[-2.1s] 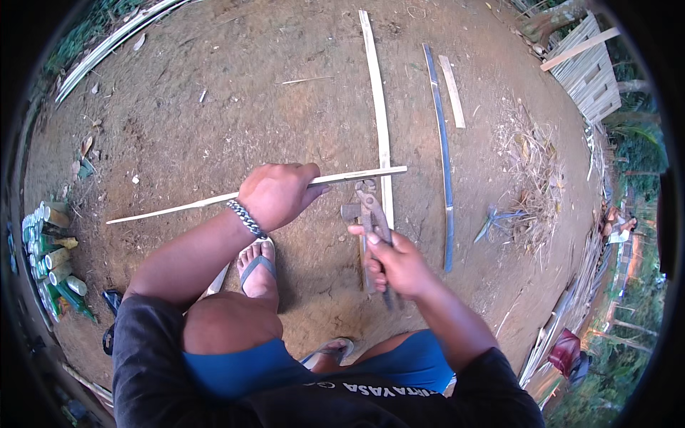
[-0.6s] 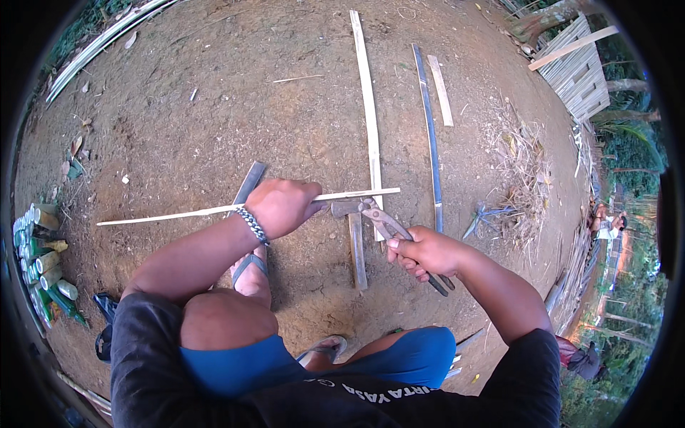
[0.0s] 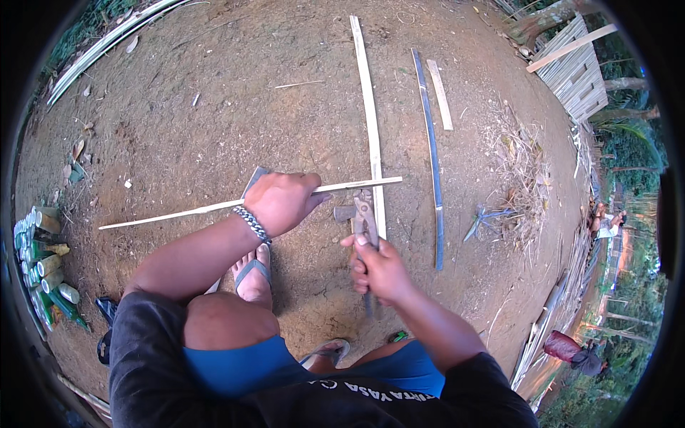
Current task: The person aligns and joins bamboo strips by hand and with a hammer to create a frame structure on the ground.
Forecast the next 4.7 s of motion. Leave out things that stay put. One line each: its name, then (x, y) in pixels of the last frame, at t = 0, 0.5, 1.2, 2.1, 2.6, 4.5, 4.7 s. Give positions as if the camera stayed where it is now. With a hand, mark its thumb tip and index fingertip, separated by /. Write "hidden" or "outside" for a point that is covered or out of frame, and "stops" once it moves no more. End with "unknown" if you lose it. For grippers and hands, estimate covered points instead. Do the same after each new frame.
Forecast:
dark bamboo strip: (229, 204) (228, 201) (228, 206) (230, 220) (229, 229) (63, 157) (99, 177)
rusty metal pincers: (366, 235) (344, 236) (354, 242) (395, 246) (408, 256) (321, 257) (334, 265)
left hand: (323, 197)/(309, 190) (322, 196)/(308, 188) (322, 202)/(309, 195) (324, 221)/(310, 212) (324, 237)/(312, 228) unknown
right hand: (357, 237)/(343, 245) (337, 231)/(323, 231) (350, 243)/(338, 230) (383, 254)/(394, 271) (397, 273)/(414, 281) (322, 271)/(312, 245) (332, 279)/(328, 252)

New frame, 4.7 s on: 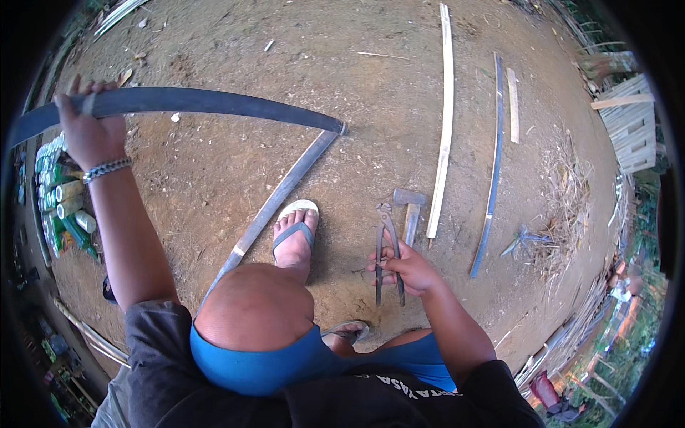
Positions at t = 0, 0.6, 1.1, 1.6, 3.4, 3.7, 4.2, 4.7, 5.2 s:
dark bamboo strip: (155, 100) (201, 66) (227, 64) (238, 64) (353, 59) (241, 62) (195, 88) (140, 190) (132, 221)
rusty metal pincers: (387, 248) (375, 237) (368, 203) (373, 198) (403, 203) (390, 209) (342, 141) (334, 178) (404, 232)
left hand: (70, 98)/(89, 74) (168, 40)/(211, 35) (192, 24)/(234, 26) (184, 36)/(243, 26) outside/(371, 13) (271, 47)/(280, 50) (285, 111)/(282, 102) (174, 163)/(172, 166) (121, 205)/(130, 205)
right hand: (384, 263)/(384, 233) (371, 244)/(370, 221) (365, 210)/(364, 186) (369, 196)/(365, 183) (397, 217)/(401, 209) (379, 219)/(377, 211) (348, 164)/(343, 146) (337, 187)/(329, 160) (392, 225)/(396, 203)

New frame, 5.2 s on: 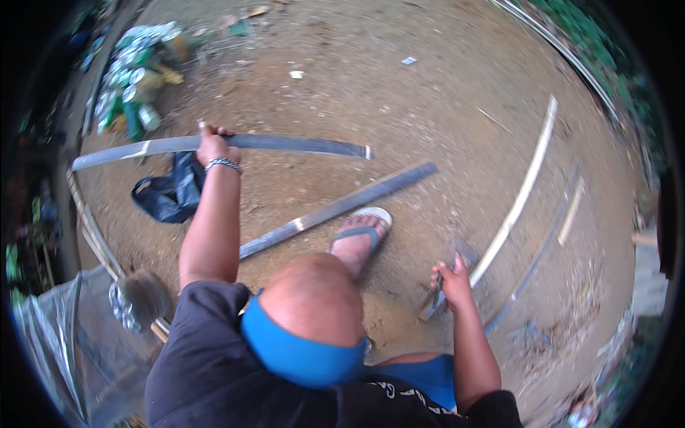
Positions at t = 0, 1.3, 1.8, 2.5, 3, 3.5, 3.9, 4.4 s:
dark bamboo strip: (203, 142) (448, 227) (458, 224) (525, 242) (456, 241) (444, 231) (438, 235) (435, 238)
dark bamboo strip: (316, 218) (385, 182) (399, 130) (438, 114) (372, 101) (376, 102) stops
rusty metal pincers: (445, 276) (431, 288) stops
left hand: (200, 121)/(210, 127) (371, 195)/(380, 170) (390, 144)/(406, 121) (494, 150)/(513, 144) (419, 133)/(439, 128) (440, 152)/(453, 138) (452, 156)/(467, 135) (451, 156)/(467, 135)
right hand: (439, 266)/(448, 248) (433, 331)/(448, 325) (430, 330)/(446, 326) (447, 326)/(461, 329) (395, 335)/(410, 337) (378, 322)/(390, 322) (374, 323)/(385, 322) (374, 324)/(381, 325)

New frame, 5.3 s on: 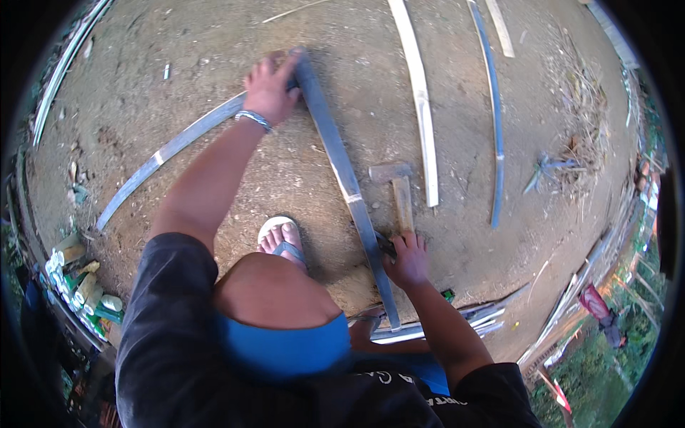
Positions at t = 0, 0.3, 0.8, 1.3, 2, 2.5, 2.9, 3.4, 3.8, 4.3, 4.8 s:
dark bamboo strip: (349, 187) (349, 187) (349, 187) (349, 187) (349, 187) (349, 187) (348, 181) (350, 182) (390, 175) (379, 189) (391, 187)
dark bamboo strip: (180, 142) (180, 142) (180, 142) (180, 142) (180, 142) (180, 142) (173, 148) (175, 147) (286, 99) (323, 95) (237, 50)
rusty metal pincers: (385, 244) (383, 246) (429, 231) (408, 210) (434, 202) (431, 209) stops
left hand: (295, 90)/(302, 55) (316, 110)/(339, 91) (320, 114)/(338, 95) (320, 111)/(311, 75) (323, 132)/(315, 96) (296, 137)/(288, 108) (188, 152)/(170, 128) (177, 155)/(173, 135) (317, 97)/(314, 65) (245, 154)/(235, 133) (217, 174)/(203, 168)
right hand: (389, 257)/(393, 240) (391, 256)/(397, 240) (417, 249)/(432, 241) (404, 231)/(423, 220) (428, 222)/(443, 214) (375, 243)/(390, 216) (373, 243)/(382, 213) (378, 244)/(387, 209) (401, 240)/(416, 207) (401, 248)/(411, 217) (403, 243)/(417, 212)

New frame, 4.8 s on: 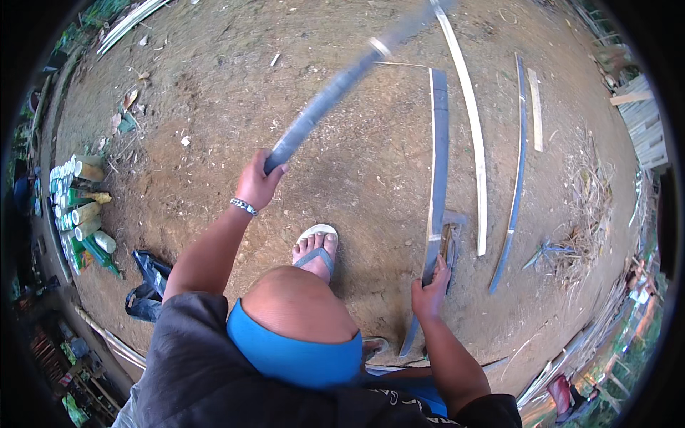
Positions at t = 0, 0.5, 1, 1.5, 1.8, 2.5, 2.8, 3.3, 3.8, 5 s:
dark bamboo strip: (436, 223) (422, 227) (431, 242) (416, 251) (415, 245) (413, 246) (414, 246) (419, 242) stops
dark bamboo strip: (353, 75) (234, 113) (280, 134) (288, 127) (295, 127) (304, 126) (303, 126) (304, 124) (305, 123) (305, 117)
left hand: (288, 167)/(275, 157) (306, 127)/(298, 138) (372, 163)/(368, 147) (389, 153)/(395, 137) (394, 152)/(403, 137) (394, 152)/(406, 134) (395, 152)/(408, 131) (398, 147)/(414, 130) (399, 148)/(415, 134) (390, 153)/(410, 147)
right hand: (420, 281)/(438, 256) (413, 285)/(430, 259) (409, 297)/(428, 275) (394, 306)/(412, 286) (391, 301)/(409, 281) (386, 300)/(409, 279) (385, 300)/(409, 279) (391, 296)/(413, 274) (393, 293)/(415, 272) (388, 293)/(409, 275)

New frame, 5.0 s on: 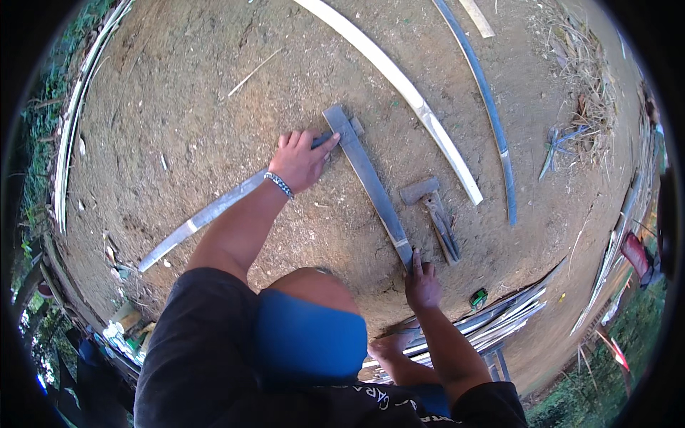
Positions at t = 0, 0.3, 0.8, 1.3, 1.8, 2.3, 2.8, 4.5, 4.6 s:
dark bamboo strip: (395, 232) (394, 234) (391, 222) (388, 231) (389, 229) (389, 228) (366, 165) (381, 212) (380, 210)
right hand: (405, 277)/(418, 250) (407, 279)/(417, 253) (389, 248)/(405, 221) (348, 155)/(372, 126) (349, 157)/(371, 127) (350, 162)/(370, 130) (351, 166)/(364, 140) (358, 232)/(368, 199) (360, 237)/(369, 204)

